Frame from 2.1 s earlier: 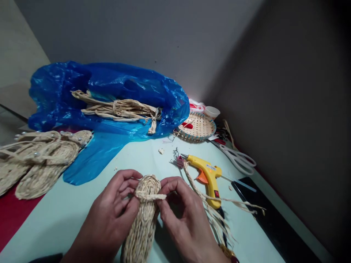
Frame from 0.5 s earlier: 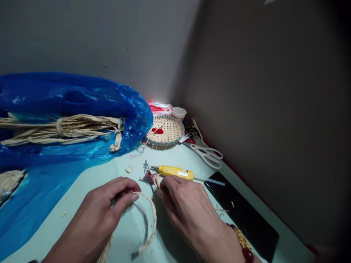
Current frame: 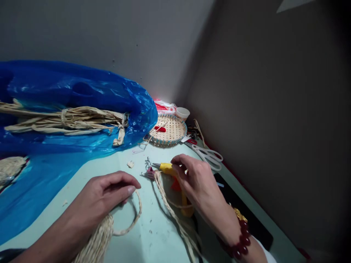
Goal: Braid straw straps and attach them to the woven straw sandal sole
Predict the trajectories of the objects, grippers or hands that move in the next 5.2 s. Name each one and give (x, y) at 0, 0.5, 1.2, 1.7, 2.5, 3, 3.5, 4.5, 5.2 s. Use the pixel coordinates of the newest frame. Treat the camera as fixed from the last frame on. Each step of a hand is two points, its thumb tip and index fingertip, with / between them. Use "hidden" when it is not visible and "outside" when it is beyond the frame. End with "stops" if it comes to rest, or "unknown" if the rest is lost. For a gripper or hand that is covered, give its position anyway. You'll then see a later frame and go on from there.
short braided straw strap: (137, 218) (122, 225) (110, 223) (119, 205) (121, 197) (119, 197) (124, 170) (132, 217) (138, 204)
bunch of braided straw straps: (173, 210) (155, 179) (162, 206) (158, 208) (159, 203) (152, 187) (160, 200) (140, 205) (142, 226)
pink binder clip: (149, 174) (149, 174) (146, 171) (145, 173) (145, 171) (142, 166) (141, 169) hidden hidden
left hand: (138, 186)/(138, 188) (135, 183)/(132, 177) (141, 169)/(138, 175) (148, 163)/(144, 173) (151, 163)/(146, 163) (147, 157)/(143, 162) (149, 169)/(143, 162) (133, 171)/(136, 151) (135, 173)/(139, 160)
right hand: (176, 166)/(171, 169) (156, 184)/(156, 186) (150, 181)/(153, 179) (150, 190)/(152, 185) (153, 188)/(148, 185) (156, 192)/(151, 195) (151, 197)/(156, 194) (134, 209)/(135, 221) (124, 229)/(143, 230)

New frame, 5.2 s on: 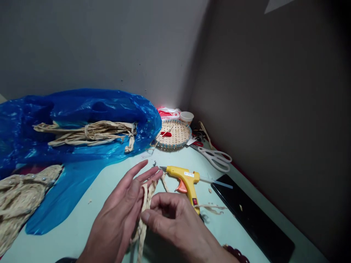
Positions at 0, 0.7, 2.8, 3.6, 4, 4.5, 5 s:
bunch of braided straw straps: (145, 216) (145, 215) (148, 208) (155, 237) (160, 261) outside outside
left hand: (140, 174)/(145, 164) (160, 194)/(155, 205) (152, 190)/(155, 191) (171, 215)/(169, 238) (180, 230)/(173, 254) (174, 238)/(177, 262) outside
right hand: (132, 219)/(148, 223) (153, 194)/(155, 191) (141, 210)/(156, 211) (163, 212)/(165, 199) (171, 217)/(165, 217) (171, 245)/(157, 239) (168, 244)/(170, 239)

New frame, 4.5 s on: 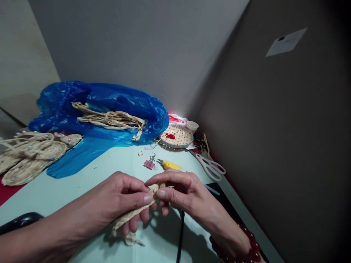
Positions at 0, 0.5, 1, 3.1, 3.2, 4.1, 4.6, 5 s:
bunch of braided straw straps: (137, 211) (141, 204) (143, 211) (131, 214) (133, 204) (125, 159) (133, 155) (145, 150)
pink binder clip: (149, 164) (149, 164) (149, 164) (149, 164) (149, 164) (150, 154) (159, 155) (158, 159)
left hand: (157, 196)/(154, 214) (147, 213)/(151, 222) (138, 230)/(130, 249) unknown
right hand: (155, 190)/(145, 188) (153, 187)/(154, 193) (164, 184)/(164, 191) (134, 207)/(126, 220) (134, 196)/(128, 209) (152, 149)/(152, 152) (162, 158)/(159, 153) (163, 158)/(161, 151)

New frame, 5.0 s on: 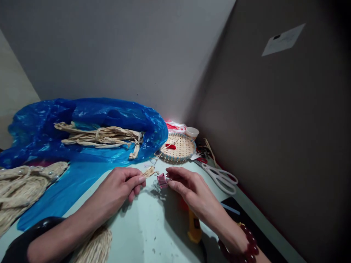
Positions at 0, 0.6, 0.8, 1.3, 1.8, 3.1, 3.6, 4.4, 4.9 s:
bunch of braided straw straps: (146, 174) (151, 176) (152, 175) (151, 175) (152, 182) (156, 191) (159, 200) outside (167, 258)
pink binder clip: (162, 180) (162, 180) (162, 181) (161, 182) (160, 182) (162, 188) (167, 194) (168, 216) (182, 195)
left hand: (148, 176)/(144, 189) (155, 178)/(147, 192) (155, 179)/(144, 193) (155, 177)/(144, 192) (153, 182)/(147, 198) (163, 192)/(151, 210) (168, 201)/(155, 222) (172, 236)/(165, 242) (196, 224)/(187, 200)
right hand: (168, 180)/(165, 170) (165, 186)/(163, 182) (166, 184)/(162, 176) (169, 180)/(163, 175) (169, 180)/(162, 178) (169, 186)/(166, 170) (173, 191)/(167, 179) (188, 192)/(178, 179) (170, 244)/(169, 232)

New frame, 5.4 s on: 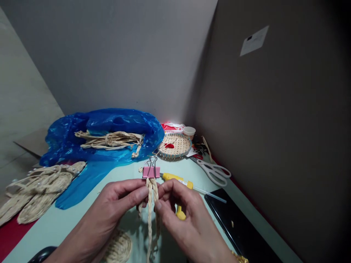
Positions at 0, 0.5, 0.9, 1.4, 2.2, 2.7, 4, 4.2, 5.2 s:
bunch of braided straw straps: (151, 208) (148, 213) (151, 210) (149, 210) (147, 212) (150, 213) (147, 213) (146, 214) (155, 208)
pink binder clip: (151, 172) (153, 175) (153, 175) (152, 173) (160, 175) (163, 173) (162, 171) (162, 171) (168, 165)
left hand: (155, 190)/(157, 186) (157, 192)/(164, 182) (159, 193)/(160, 180) (159, 194)/(156, 185) (161, 193)/(162, 184) (161, 198)/(164, 186) (159, 192)/(152, 193) (160, 194)/(154, 196) (160, 196)/(165, 206)
right hand: (156, 202)/(153, 205) (153, 206)/(152, 206) (151, 206)/(156, 205) (154, 204)/(154, 205) (150, 202)/(150, 200) (153, 197)/(152, 194) (150, 202)/(155, 195) (151, 203)/(156, 194) (156, 196)/(165, 184)

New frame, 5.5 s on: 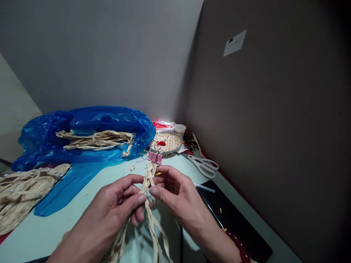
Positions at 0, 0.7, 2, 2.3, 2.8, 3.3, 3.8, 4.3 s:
bunch of braided straw straps: (146, 201) (145, 194) (148, 190) (147, 189) (150, 186) (150, 184) (157, 204) (155, 202)
pink binder clip: (155, 157) (155, 159) (161, 162) (164, 159) (160, 158) (159, 156) (164, 167) (156, 165)
left hand: (153, 189)/(149, 180) (148, 186)/(151, 180) (145, 185)/(149, 181) (146, 185)/(143, 189) (149, 190)/(149, 183) (154, 190)/(156, 188) (163, 202)/(155, 221) (160, 191)/(156, 210)
right hand: (145, 190)/(150, 173) (147, 188)/(148, 193) (145, 201)/(144, 195) (140, 200)/(155, 182) (146, 186)/(152, 176) (145, 189)/(145, 177) (159, 174)/(152, 183) (151, 177)/(149, 190)

